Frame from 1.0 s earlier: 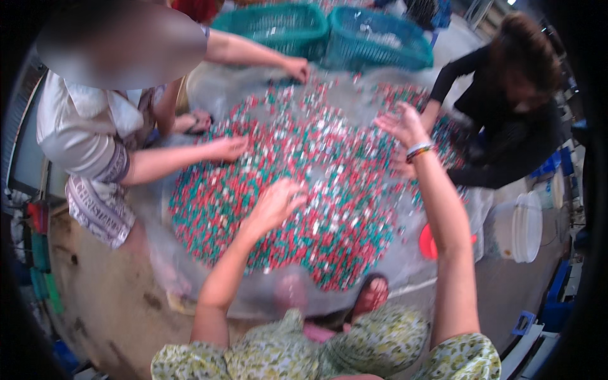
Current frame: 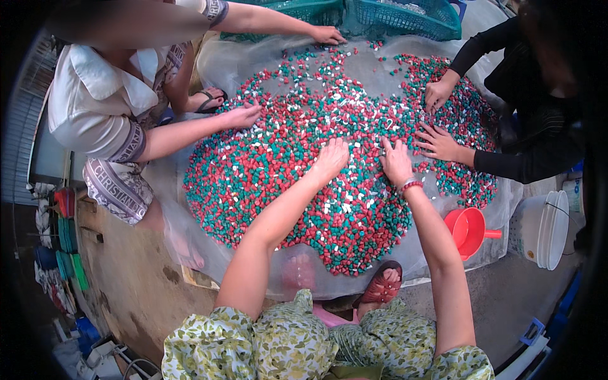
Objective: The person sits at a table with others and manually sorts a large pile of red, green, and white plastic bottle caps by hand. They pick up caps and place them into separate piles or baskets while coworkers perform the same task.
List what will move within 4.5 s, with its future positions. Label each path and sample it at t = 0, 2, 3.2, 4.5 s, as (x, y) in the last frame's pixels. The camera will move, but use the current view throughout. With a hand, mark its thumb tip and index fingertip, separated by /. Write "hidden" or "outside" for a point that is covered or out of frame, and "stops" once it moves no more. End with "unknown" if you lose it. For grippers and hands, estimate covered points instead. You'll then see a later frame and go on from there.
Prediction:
handful of small silvery-white pieces: hidden (379, 198) (426, 176) (384, 222)
left hand: (339, 152)/(339, 149) (375, 183)/(378, 164) (327, 168)/(327, 158) (390, 129)/(399, 115)
right hand: (382, 157)/(384, 140) (384, 171)/(368, 172) (417, 166)/(414, 167) (384, 199)/(371, 205)

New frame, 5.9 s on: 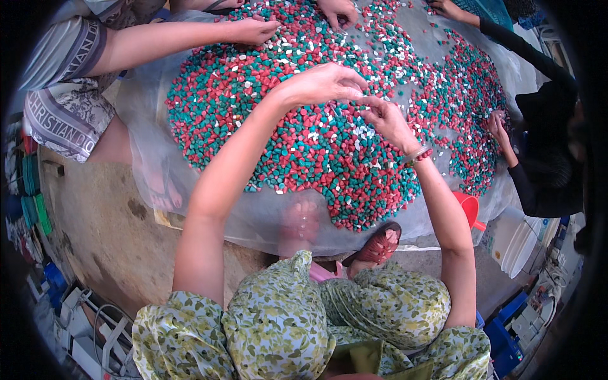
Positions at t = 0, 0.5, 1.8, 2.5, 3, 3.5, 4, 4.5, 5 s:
handful of small silvery-white pieces: hidden hidden (388, 190) (376, 196) (379, 199) (388, 192) (435, 171) (437, 159) (446, 164)
pile of red, green and white caps: (328, 114) (328, 114) (328, 114) (328, 114) (319, 105) (331, 110) (336, 124) (346, 112) (349, 115)
left hand: (360, 95)/(364, 85) (344, 75)/(349, 73) (355, 180)/(377, 166) (258, 84)/(252, 57) (372, 132)/(387, 95) (278, 156)/(285, 138) (365, 81)/(366, 63) (367, 180)/(378, 182) (363, 67)/(375, 59)
right hand: (360, 113)/(357, 101) (332, 115)/(336, 109) (385, 168)/(377, 186) (365, 183)/(351, 183) (369, 186)/(356, 184) (379, 183)/(364, 176) (436, 146)/(420, 139) (444, 142)/(437, 133) (452, 145)/(445, 136)

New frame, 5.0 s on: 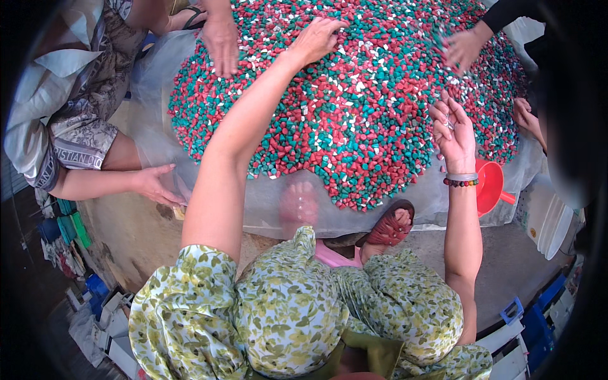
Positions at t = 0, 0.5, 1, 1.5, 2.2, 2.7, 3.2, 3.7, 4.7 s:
handful of small silvery-white pieces: (450, 124) (442, 121) (443, 120) (465, 126) (460, 129) (468, 130) (462, 124) (468, 132) (407, 194)
pile of red, green and white caps: (342, 90) (331, 85) (333, 92) (346, 89) (350, 86) (343, 98) (326, 96) (329, 79) (345, 70)
left hand: (339, 38)/(349, 27) (367, 134)/(384, 119) (377, 144)/(401, 148) (313, 37)/(334, 27) (357, 155)/(376, 147) (276, 92)/(275, 61) (309, 107)/(278, 79) (321, 72)/(319, 51) (344, 122)/(363, 115)
right hand: (453, 100)/(442, 92) (443, 96)/(433, 89) (445, 95)/(434, 86) (468, 101)/(460, 91) (465, 104)/(457, 95) (473, 105)/(466, 96) (463, 96)/(454, 86) (471, 102)/(462, 93) (398, 178)/(393, 172)

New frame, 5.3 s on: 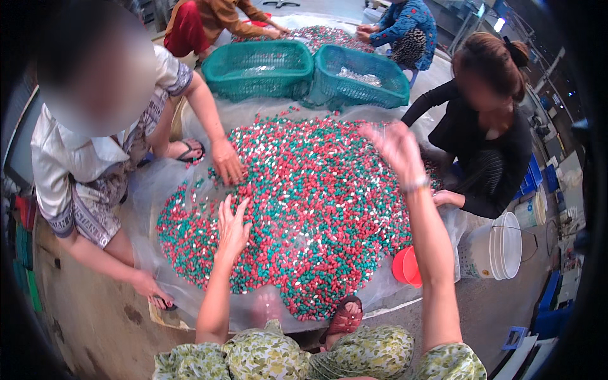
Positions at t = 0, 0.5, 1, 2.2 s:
pile of red, green and white caps: (299, 204) (296, 204) (294, 222) (299, 217)
left hand: (251, 226)/(251, 200) (309, 271)/(317, 264) (326, 295)/(345, 295) (296, 329)/(303, 322)
right hand: (395, 131)/(380, 131) (359, 241)/(349, 241) (373, 237)/(364, 232) (379, 296)/(372, 304)

